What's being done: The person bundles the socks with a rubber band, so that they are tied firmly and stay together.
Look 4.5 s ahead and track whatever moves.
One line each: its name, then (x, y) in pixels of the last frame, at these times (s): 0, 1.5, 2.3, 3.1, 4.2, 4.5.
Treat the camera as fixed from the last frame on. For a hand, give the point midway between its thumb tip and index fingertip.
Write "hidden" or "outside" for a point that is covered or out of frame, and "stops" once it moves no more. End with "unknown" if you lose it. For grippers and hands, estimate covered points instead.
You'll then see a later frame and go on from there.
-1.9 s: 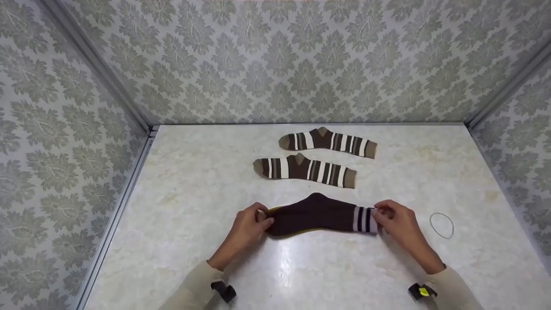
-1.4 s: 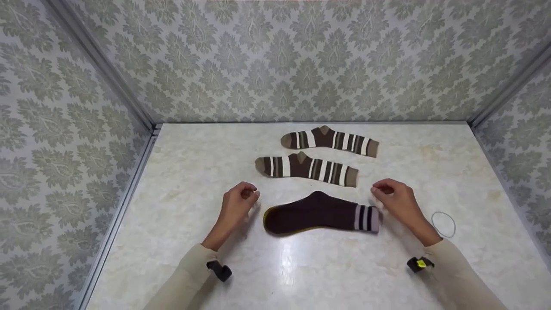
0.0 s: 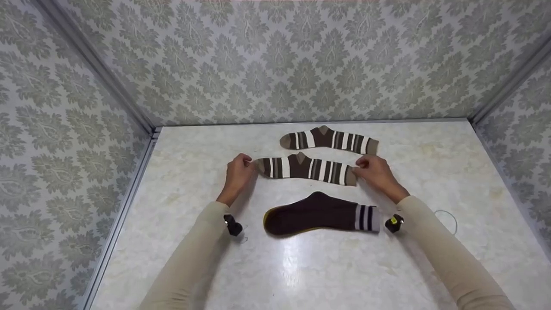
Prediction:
brown and white striped sock: (307, 168) (308, 171) (313, 181) (316, 187) (322, 211) (322, 211)
left hand: (249, 160) (259, 169) (260, 179) (257, 184) (264, 211) (264, 212)
right hand: (348, 165) (348, 169) (360, 176) (367, 185) (373, 206) (371, 210)

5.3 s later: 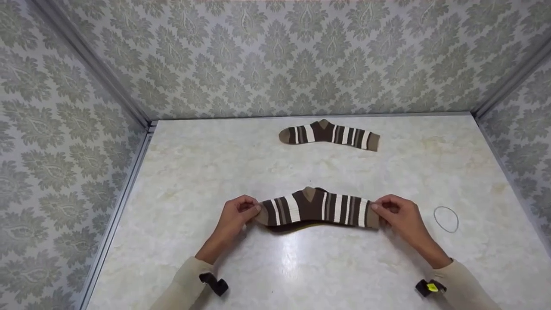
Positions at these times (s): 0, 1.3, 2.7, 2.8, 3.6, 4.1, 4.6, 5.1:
left hand: (256, 205) (255, 180) (275, 152) (276, 150) (279, 141) (284, 138) (285, 142) (285, 148)
right hand: (367, 204) (375, 187) (374, 152) (374, 151) (370, 144) stops

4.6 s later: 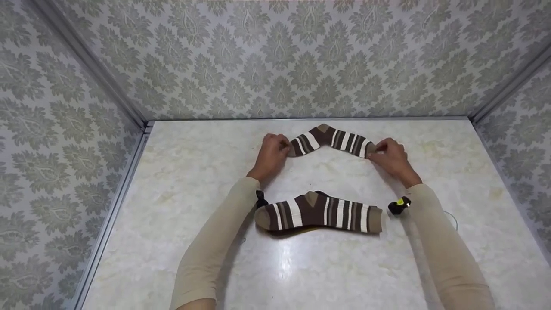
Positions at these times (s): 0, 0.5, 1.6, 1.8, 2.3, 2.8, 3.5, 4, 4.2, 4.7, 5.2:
brown and white striped sock: (329, 137) (328, 144) (321, 164) (320, 171) (319, 182) (321, 192) (320, 208) stops
left hand: (285, 144) (285, 151) (270, 158) (268, 168) (265, 180) (262, 194) (263, 205) (261, 207) (261, 208) (256, 205) (259, 210)
right hand: (367, 149) (367, 148) (368, 162) (367, 166) (369, 180) (375, 193) (371, 208) (370, 210) stops

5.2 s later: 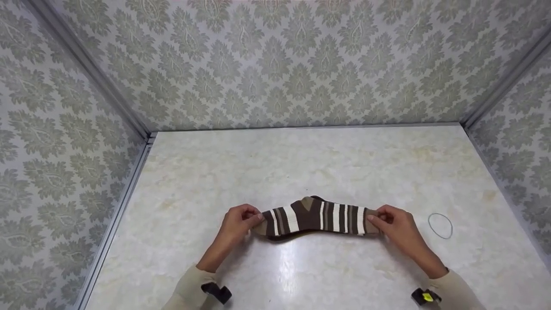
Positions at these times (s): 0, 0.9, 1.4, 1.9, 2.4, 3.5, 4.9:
brown and white striped sock: (314, 214) (315, 214) (315, 215) (315, 215) (315, 215) (310, 187) (310, 185)
left hand: (257, 215) (259, 214) (262, 214) (263, 216) (265, 216) (263, 194) (279, 172)
right hand: (365, 216) (366, 216) (366, 212) (364, 212) (364, 211) (354, 184) (404, 195)

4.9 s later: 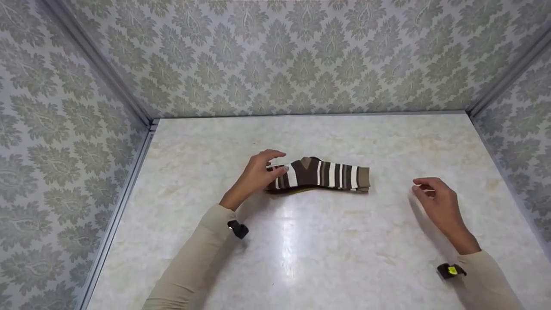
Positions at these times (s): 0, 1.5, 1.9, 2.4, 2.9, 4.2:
thin green rubber band: (441, 212) (441, 212) (435, 207) (435, 207) (438, 210) (431, 203)
left hand: (283, 160) (303, 168) stops
right hand: (407, 183) (429, 209) (426, 212) (429, 208) (425, 198) (425, 200)

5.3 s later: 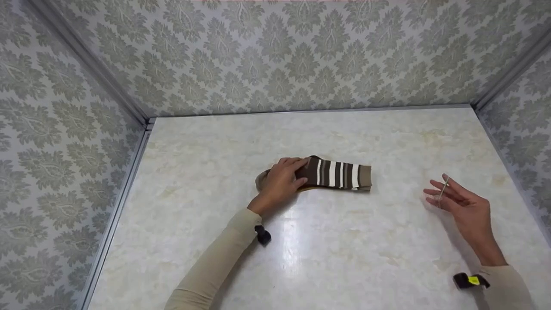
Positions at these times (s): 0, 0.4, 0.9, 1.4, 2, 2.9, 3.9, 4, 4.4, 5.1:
thin green rubber band: (443, 191) (436, 191) (422, 190) (410, 186) (394, 182) (392, 181) (385, 180) (385, 181) (380, 179) (367, 176)
right hand: (435, 186) (428, 186) (412, 187) (398, 184) (384, 179) (380, 178) (374, 177) (374, 177) (369, 177) (358, 172)

